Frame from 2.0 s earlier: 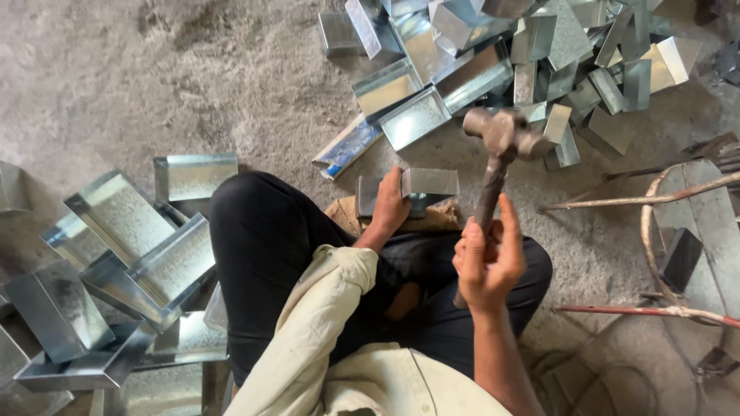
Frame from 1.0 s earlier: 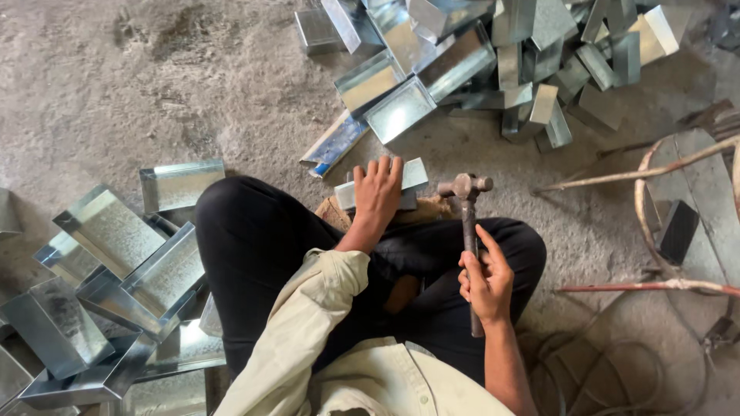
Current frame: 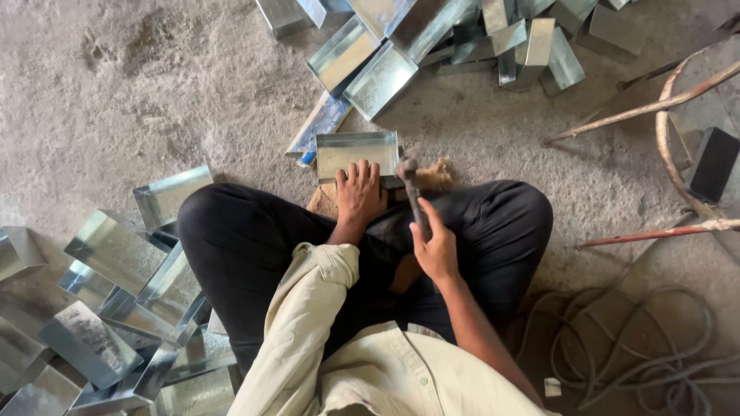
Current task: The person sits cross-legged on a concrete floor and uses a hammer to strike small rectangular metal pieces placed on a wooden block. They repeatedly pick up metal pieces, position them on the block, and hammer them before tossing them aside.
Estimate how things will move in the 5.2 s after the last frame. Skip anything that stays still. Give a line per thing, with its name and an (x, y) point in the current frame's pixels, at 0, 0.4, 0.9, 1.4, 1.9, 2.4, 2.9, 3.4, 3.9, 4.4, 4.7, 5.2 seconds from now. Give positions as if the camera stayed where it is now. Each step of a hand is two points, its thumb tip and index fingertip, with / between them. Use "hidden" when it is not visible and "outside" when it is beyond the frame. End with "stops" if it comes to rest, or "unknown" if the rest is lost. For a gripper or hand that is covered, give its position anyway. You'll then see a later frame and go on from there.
ball-peen hammer: (415, 205) (495, 187) (426, 204) (467, 209) (496, 200) (441, 242) (435, 215) (431, 219) (421, 209) stops
rectangular sheet-metal tray: (357, 156) (355, 158) (354, 160) (359, 179) (360, 178) (359, 180) (391, 156) (332, 161) (352, 149) (330, 156) (327, 115) hidden
left hand: (383, 191)/(372, 170) (384, 185)/(372, 176) (381, 183)/(370, 176) (383, 156)/(372, 176) (381, 155)/(370, 176) (383, 150)/(372, 173) (360, 154)/(370, 172) (364, 165)/(353, 164) (355, 165)/(340, 150) (328, 172)/(304, 156) (318, 131)/(284, 116) (237, 175)/(231, 159)
right hand: (417, 223)/(427, 199) (472, 228)/(502, 201) (421, 221)/(433, 197) (455, 235)/(476, 214) (473, 238)/(499, 211) (436, 261)/(445, 232) (425, 253)/(444, 224) (423, 241)/(436, 212) (411, 217)/(424, 199) (411, 213)/(424, 196) (412, 210)/(425, 193) (416, 216)/(429, 199)

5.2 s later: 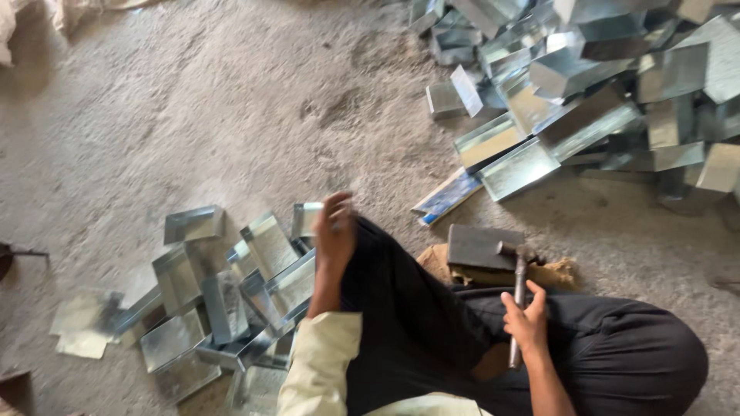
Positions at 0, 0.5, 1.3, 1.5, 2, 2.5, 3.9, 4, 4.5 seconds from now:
ball-peen hammer: (519, 291) (498, 283) (502, 291) (501, 280) (490, 282) (506, 280) (479, 243) (489, 247) (514, 261)
rectangular sheet-metal tray: (268, 245) (247, 238) (429, 208) (444, 230) (447, 250) (445, 237) (496, 233) (492, 236) (462, 231)
left hand: (347, 209)/(347, 196) (281, 240)/(256, 237) (403, 231)/(417, 223) (428, 259)/(436, 256) (445, 231)/(464, 221) (463, 231)/(473, 219) (478, 240)/(476, 217) (481, 242)/(477, 217) (476, 227)/(479, 214)
right hand: (504, 297)/(526, 284) (481, 288)/(505, 274) (491, 299)/(501, 294) (491, 279)/(501, 273) (480, 289)/(504, 266) (492, 289)/(518, 266) (472, 258)/(480, 222) (482, 268)/(499, 234) (509, 280)/(530, 247)

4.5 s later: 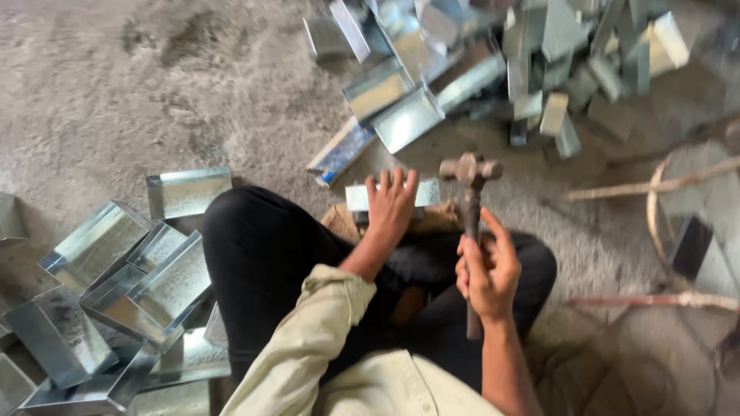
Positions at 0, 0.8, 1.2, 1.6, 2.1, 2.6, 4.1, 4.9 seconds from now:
ball-peen hammer: (471, 223) (495, 232) (446, 226) (445, 235) (450, 242) (476, 257) (489, 256) (475, 229)
rectangular sheet-metal tray: (393, 195) (370, 183) (370, 179) (374, 182) (381, 200) (423, 184) (369, 208) (373, 198)
left hand: (403, 188)/(405, 176) (399, 212)/(386, 202) (392, 208)/(383, 201) (396, 203)/(387, 196) (408, 180)/(392, 199) (386, 175)/(390, 198) (382, 200)/(395, 181) (389, 194)/(393, 182)
right hand: (469, 242)/(483, 208) (483, 259)/(507, 235) (441, 241)/(451, 219) (441, 245)/(450, 222) (452, 253)/(463, 228) (474, 289)/(493, 256) (487, 273)/(500, 244) (471, 251)/(490, 220)

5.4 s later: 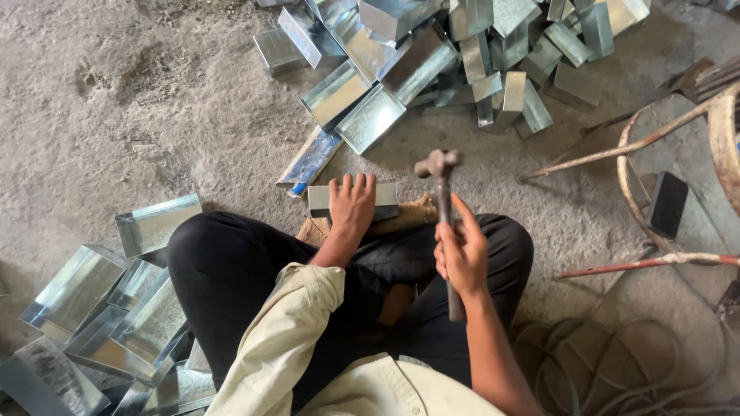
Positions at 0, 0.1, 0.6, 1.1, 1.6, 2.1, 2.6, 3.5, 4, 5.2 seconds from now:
ball-peen hammer: (445, 216) (454, 226) (403, 206) (437, 219) (506, 225) (430, 231) (472, 225) (415, 239) (443, 265) (412, 228)
rectangular sheet-metal tray: (351, 199) (353, 195) (399, 184) (389, 189) (363, 179) (358, 181) (356, 196) (390, 179) (341, 171) hidden
left hand: (366, 191)/(367, 181) (367, 193)/(367, 179) (377, 196)/(371, 174) (379, 191)/(377, 176) (392, 213)/(378, 189) (382, 209)/(375, 196) (381, 174)/(369, 190) (355, 180)/(365, 196) (368, 187)/(362, 182) (268, 106)/(218, 63)
right hand: (441, 228)/(451, 196) (451, 243)/(466, 209) (403, 223)/(404, 186) (438, 237)/(446, 200) (497, 259)/(526, 223) (428, 246)/(436, 222) (460, 253)/(480, 225) (412, 264)/(418, 230) (443, 283)/(450, 253) (403, 233)/(413, 209)

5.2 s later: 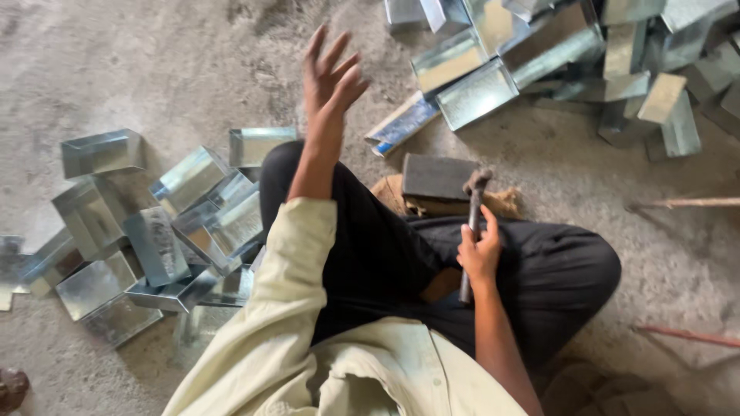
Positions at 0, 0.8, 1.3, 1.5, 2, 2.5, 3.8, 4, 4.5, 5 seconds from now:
ball-peen hammer: (473, 225) (460, 223) (468, 226) (469, 229) (466, 228) (474, 215) (502, 185) (464, 182) (465, 198) (520, 217)
rectangular sheet-metal tray: (237, 222) (226, 235) (273, 106) (402, 153) (426, 187) (425, 194) (455, 167) (458, 166) (452, 170) (420, 167)
left hand: (349, 76)/(317, 33) (256, 230)/(257, 227) (287, 128)/(292, 124) (410, 169)/(418, 166) (426, 177)/(440, 159) (422, 176)/(441, 163) (436, 177)/(436, 153) (442, 178)/(439, 154) (443, 169)/(442, 151) (441, 186)/(436, 159)
right hand: (462, 227)/(479, 206) (445, 226)/(466, 205) (453, 230)/(476, 212) (456, 229)/(476, 211) (455, 232)/(476, 210) (464, 222)/(483, 197) (483, 223)/(516, 185) (457, 204)/(475, 166) (457, 215)/(471, 178) (507, 243)/(537, 210)

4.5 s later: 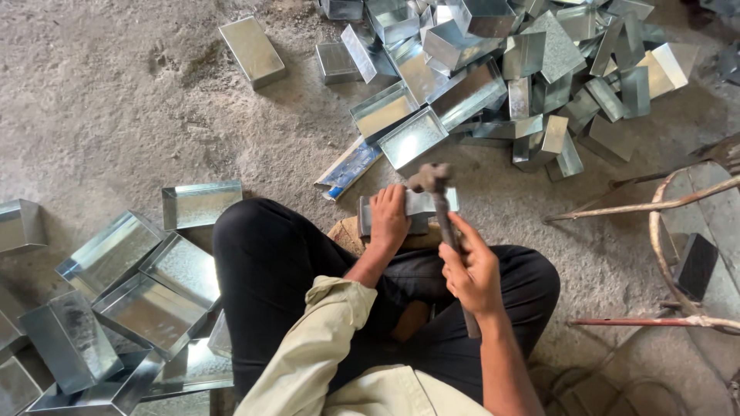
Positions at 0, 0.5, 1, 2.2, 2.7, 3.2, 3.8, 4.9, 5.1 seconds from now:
ball-peen hammer: (447, 231) (501, 244) (458, 246) (451, 252) (461, 272) (430, 269) (462, 290) (483, 237) (443, 239)
rectangular sheet-metal tray: (419, 202) (384, 201) (384, 195) (383, 208) (405, 197) (403, 195) (387, 205) (380, 217) (379, 213)
left hand: (406, 202)/(406, 185) (404, 217)/(398, 192) (406, 221)/(396, 210) (407, 186)/(394, 198) (381, 196)/(385, 194) (380, 197)/(372, 203) (403, 223)/(410, 182) (397, 210)/(398, 203) (396, 208)/(397, 201)
right hand: (443, 247)/(450, 212) (493, 269)/(514, 237) (451, 268)/(464, 242) (442, 267)/(456, 242) (457, 298)/(472, 267) (428, 287)/(433, 260) (457, 305)/(463, 280) (476, 266)/(494, 239) (437, 247)/(447, 222)

